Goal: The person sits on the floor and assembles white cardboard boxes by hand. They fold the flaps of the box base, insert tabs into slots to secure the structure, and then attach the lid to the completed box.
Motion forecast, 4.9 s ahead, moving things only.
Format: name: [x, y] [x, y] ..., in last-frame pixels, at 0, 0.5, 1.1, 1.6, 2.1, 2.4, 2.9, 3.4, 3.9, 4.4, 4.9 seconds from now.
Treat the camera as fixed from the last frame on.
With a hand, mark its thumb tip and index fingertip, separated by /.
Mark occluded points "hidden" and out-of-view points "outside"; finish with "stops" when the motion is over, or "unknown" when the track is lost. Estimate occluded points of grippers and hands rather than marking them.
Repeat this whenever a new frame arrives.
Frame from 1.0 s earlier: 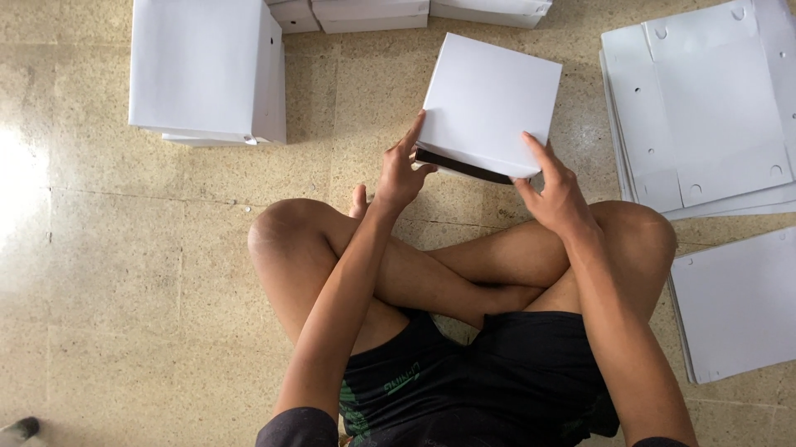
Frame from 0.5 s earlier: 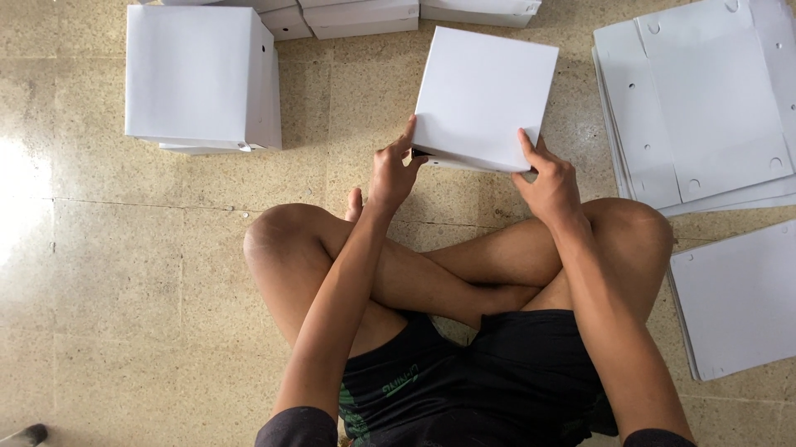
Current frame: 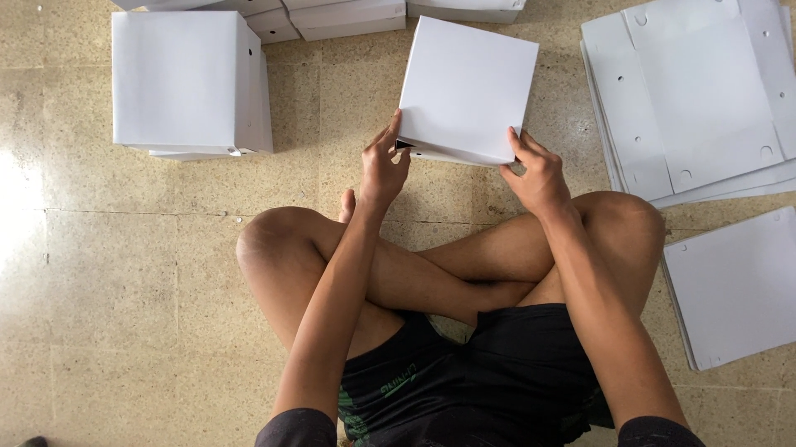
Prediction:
white cardboard box: [468, 91] [465, 92] [471, 89] [473, 96] [473, 97] [471, 98] [470, 95] [466, 119] [465, 131] [457, 160] [459, 160]
left hand: [408, 153]/[400, 111] [406, 150]/[397, 113] [416, 155]/[406, 117] [418, 160]/[417, 128] [419, 160]/[413, 131] [412, 160]/[414, 133] [413, 168]/[416, 135] [403, 116]/[393, 110] [425, 79]/[413, 76] [412, 113]/[409, 113] [402, 98]/[407, 105]
right hand: [502, 166]/[506, 128] [506, 165]/[511, 129] [487, 169]/[512, 123] [493, 169]/[509, 118] [504, 169]/[507, 124] [501, 170]/[506, 123] [503, 175]/[507, 120] [515, 130]/[535, 108] [517, 83]/[523, 82] [499, 89]/[500, 100] [504, 88]/[496, 109]

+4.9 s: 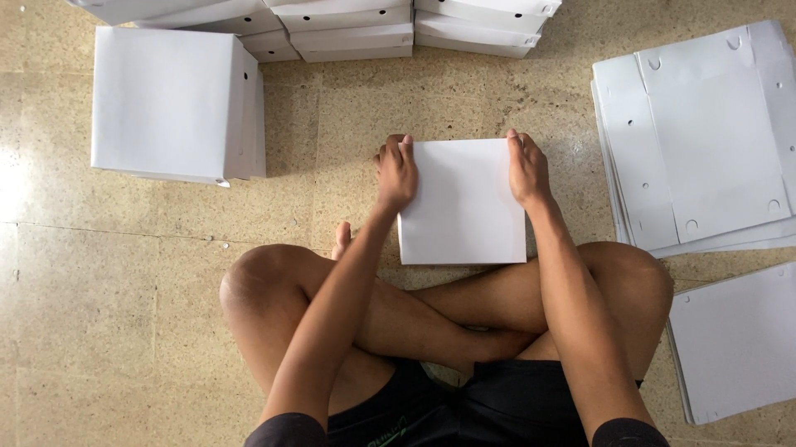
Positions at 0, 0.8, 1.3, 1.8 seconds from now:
white cardboard box: [461, 201] [485, 141] [482, 144] [431, 147]
left hand: [405, 135]/[410, 139] [400, 139]/[431, 117] [407, 114]/[427, 126] [314, 96]/[321, 86]
right hand: [513, 133]/[503, 150] [553, 142]/[548, 94] [550, 141]/[543, 99] [487, 132]/[482, 125]

